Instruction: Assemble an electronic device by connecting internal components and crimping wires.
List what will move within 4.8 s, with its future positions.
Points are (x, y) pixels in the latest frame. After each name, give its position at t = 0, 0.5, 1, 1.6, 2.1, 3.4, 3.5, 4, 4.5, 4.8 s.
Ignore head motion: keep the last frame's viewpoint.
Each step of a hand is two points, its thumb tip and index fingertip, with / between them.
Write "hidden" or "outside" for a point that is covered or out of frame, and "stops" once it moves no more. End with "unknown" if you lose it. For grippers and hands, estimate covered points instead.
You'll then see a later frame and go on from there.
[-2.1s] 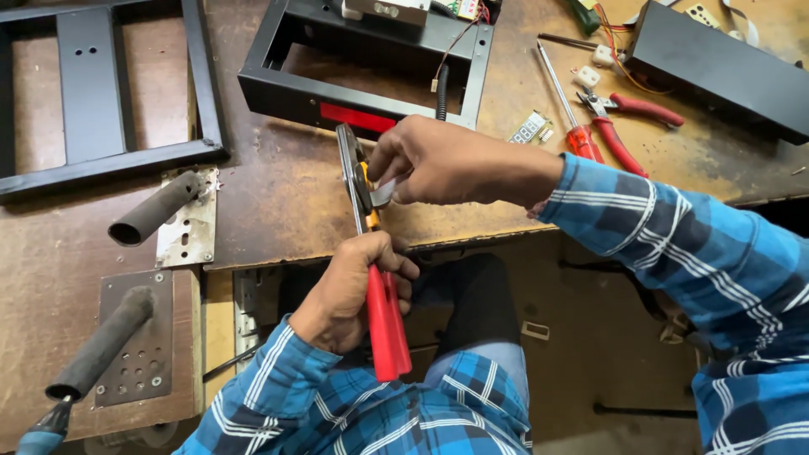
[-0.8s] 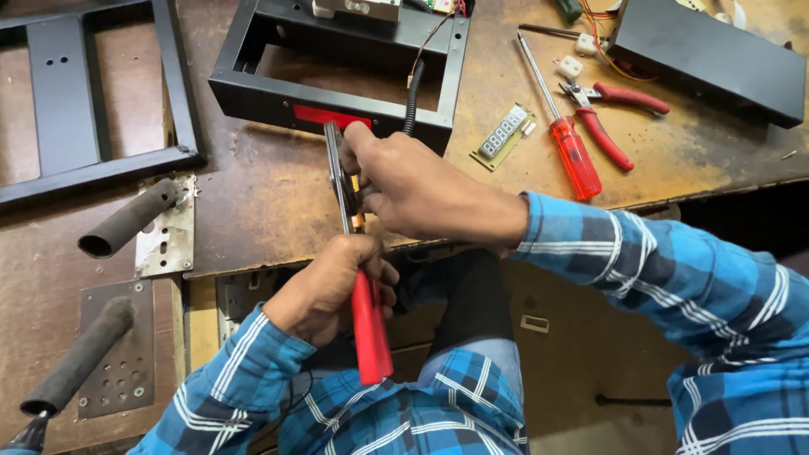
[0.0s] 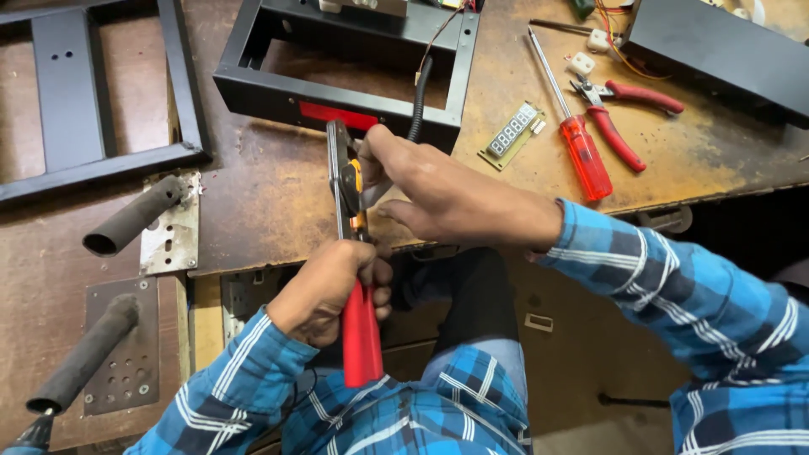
red-handled crimping tool: (353, 246) (350, 244) (355, 248) (353, 254) (362, 252) (416, 254) (415, 256) (426, 256) stops
black-sleeved ribbon cable with connector: (416, 126) (421, 143) stops
left hand: (373, 273)/(389, 259) (363, 278)/(387, 251) (362, 266)/(393, 250) (356, 264)/(395, 249) (357, 250)/(410, 253) (363, 236)/(405, 234) (364, 235)/(399, 225) (384, 234)/(401, 220) (390, 233)/(404, 226) (384, 232)/(399, 220)
right hand: (388, 209)/(372, 169) (437, 218)/(429, 219) (393, 305)/(344, 350) (382, 332)/(339, 362) (405, 318)/(359, 363) (461, 296)/(434, 271) (461, 295)/(433, 268) (467, 290)/(465, 287) (468, 288)/(467, 294) (468, 282)/(449, 295)

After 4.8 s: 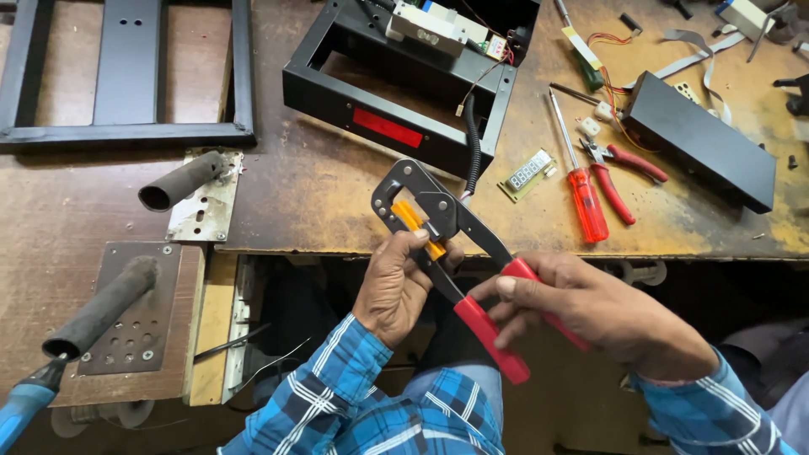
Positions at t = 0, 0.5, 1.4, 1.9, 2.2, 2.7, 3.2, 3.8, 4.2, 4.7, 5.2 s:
red-handled crimping tool: (461, 257) (457, 250) (443, 237) (453, 242) (459, 245) (467, 251) (460, 245) (459, 247) (458, 248) (458, 240) (469, 243)
left hand: (420, 230)/(433, 222) (422, 232)/(433, 215) (442, 236)/(437, 212) (422, 232)/(432, 210) (420, 225)/(440, 210) (419, 221)/(442, 209) (434, 228)/(442, 209) (431, 223)/(438, 205) (427, 218)/(436, 201) (426, 213)/(432, 197) (419, 213)/(427, 191)
right hand: (503, 284)/(474, 297) (495, 293)/(475, 289) (473, 249)/(465, 236) (458, 229)/(454, 232) (465, 219)/(468, 240) (470, 216)/(472, 242) (459, 237)/(459, 237) (488, 207)/(464, 223) (461, 227)/(454, 217) (461, 231)/(463, 206) (458, 218)/(470, 198)

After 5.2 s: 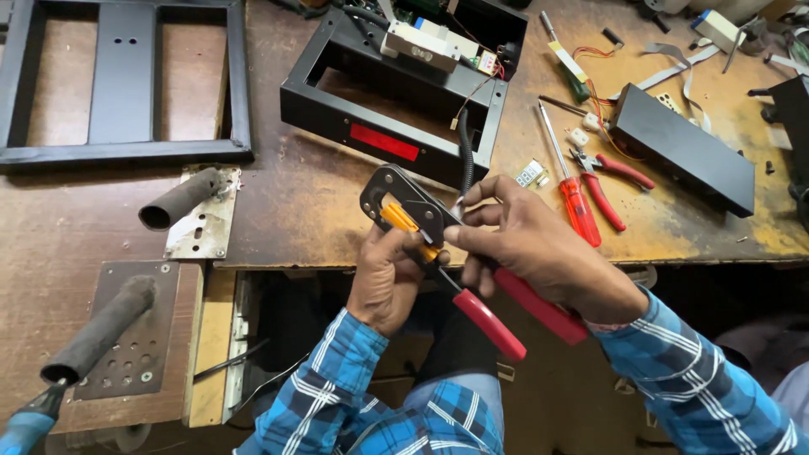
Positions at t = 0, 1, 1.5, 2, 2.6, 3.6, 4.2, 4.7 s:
red-handled crimping tool: (461, 257) (438, 269) (437, 271) (439, 267) (440, 257) (430, 264) stops
left hand: (412, 228)/(418, 207) (398, 200)/(425, 213) (404, 193)/(427, 208) (394, 181)/(434, 206) (396, 180)/(436, 196) (413, 245)/(417, 224) (403, 243)/(394, 220) (464, 265)/(398, 236)
right hand: (451, 232)/(462, 213) (443, 221)/(437, 226) (446, 223)/(436, 227) (444, 219)/(435, 223) (432, 229)/(426, 209) (424, 230)/(423, 225) (426, 233)/(427, 234) (430, 231)/(423, 234)

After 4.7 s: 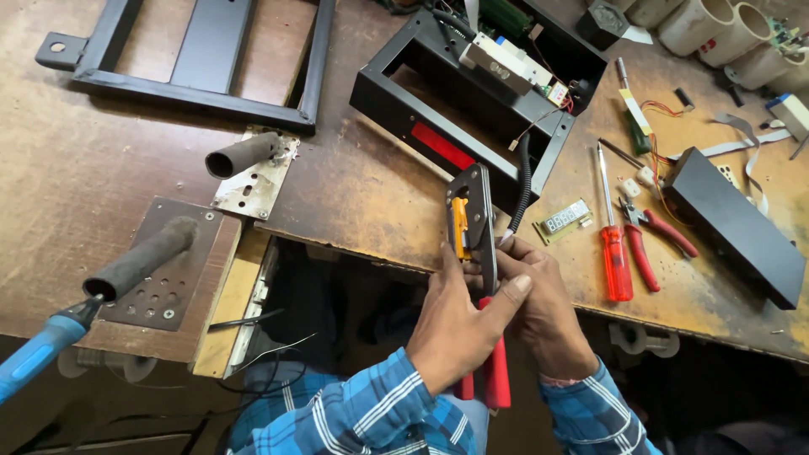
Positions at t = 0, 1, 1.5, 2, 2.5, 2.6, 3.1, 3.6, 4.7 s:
red-handled crimping tool: (480, 276) (471, 272) (468, 268) (468, 268) (463, 272) (463, 272) (462, 272) (460, 276) (463, 281)
left hand: (526, 286)/(456, 242) (493, 285)/(451, 235) (485, 279)/(450, 231) (489, 282)/(453, 254) (488, 287)/(439, 304) (486, 289)/(439, 305) (485, 291)/(443, 305) (489, 294)/(446, 300) (501, 340)/(459, 299)
right hand: (491, 244)/(481, 246) (493, 250)/(478, 244) (485, 237)/(474, 238) (487, 236)/(470, 240) (486, 236)/(468, 245) (486, 235)/(467, 244) (484, 236)/(463, 241) (482, 238)/(463, 243) (495, 253)/(467, 268)

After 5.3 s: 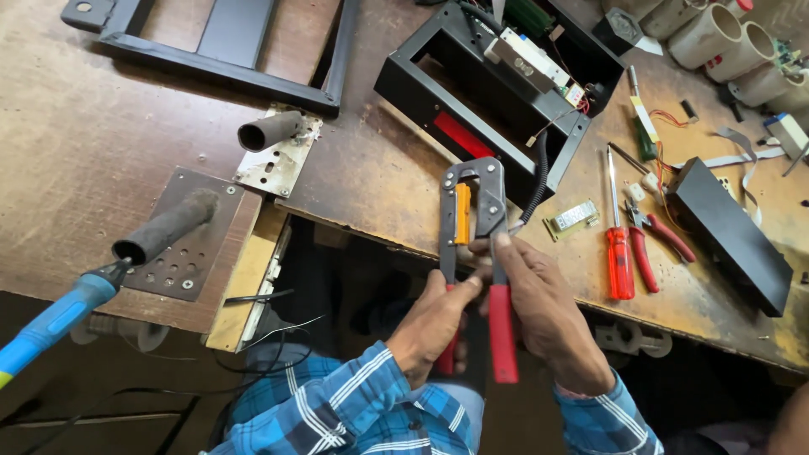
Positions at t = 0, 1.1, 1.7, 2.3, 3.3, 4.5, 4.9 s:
red-handled crimping tool: (474, 263) (456, 261) (467, 257) (475, 261) (493, 262) (491, 264) (484, 268)
black-sleeved ribbon cable with connector: (540, 190) (551, 197) (553, 201) (546, 202) (553, 198) (533, 190) (530, 186)
left hand: (479, 277)/(469, 290) (446, 254)/(463, 303) (489, 294)/(475, 298) (461, 282)/(480, 298) (491, 275)/(499, 303) (499, 292)/(476, 300) (484, 269)/(478, 302)
right hand: (504, 236)/(473, 251) (539, 216)/(536, 234) (522, 238)/(505, 239) (505, 245)/(490, 224) (505, 237)/(497, 219) (484, 231)/(484, 213) (482, 228)/(482, 208)

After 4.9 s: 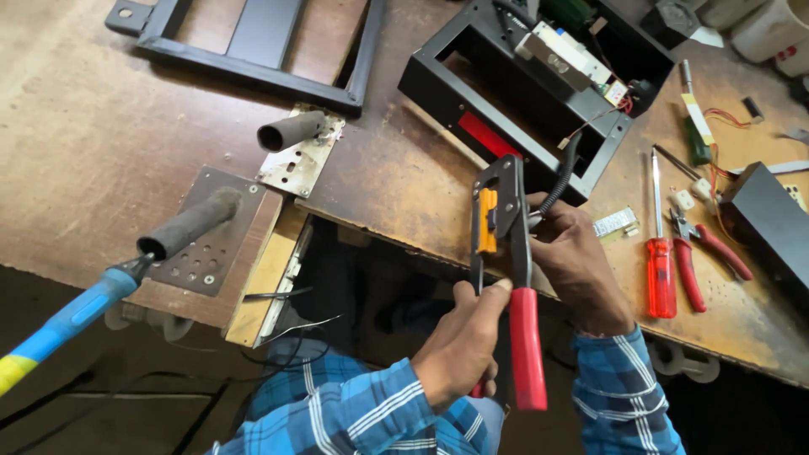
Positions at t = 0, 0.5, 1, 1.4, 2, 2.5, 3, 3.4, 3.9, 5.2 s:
left hand: (503, 274)/(497, 307) (482, 250)/(468, 297) (495, 253)/(488, 209) (493, 249)/(489, 211) (490, 236)/(492, 222) (501, 228)/(497, 225) (491, 242)/(498, 216) (492, 232)/(504, 211) (497, 229)/(501, 205) (496, 247)/(498, 239)
right hand: (505, 230)/(506, 208) (499, 232)/(503, 215) (503, 226)/(505, 208) (509, 231)/(509, 217) (512, 232)/(518, 204) (519, 247)/(520, 225) (512, 255)/(510, 234) (526, 258)/(517, 219) (501, 282)/(511, 218) (502, 313)/(507, 255)

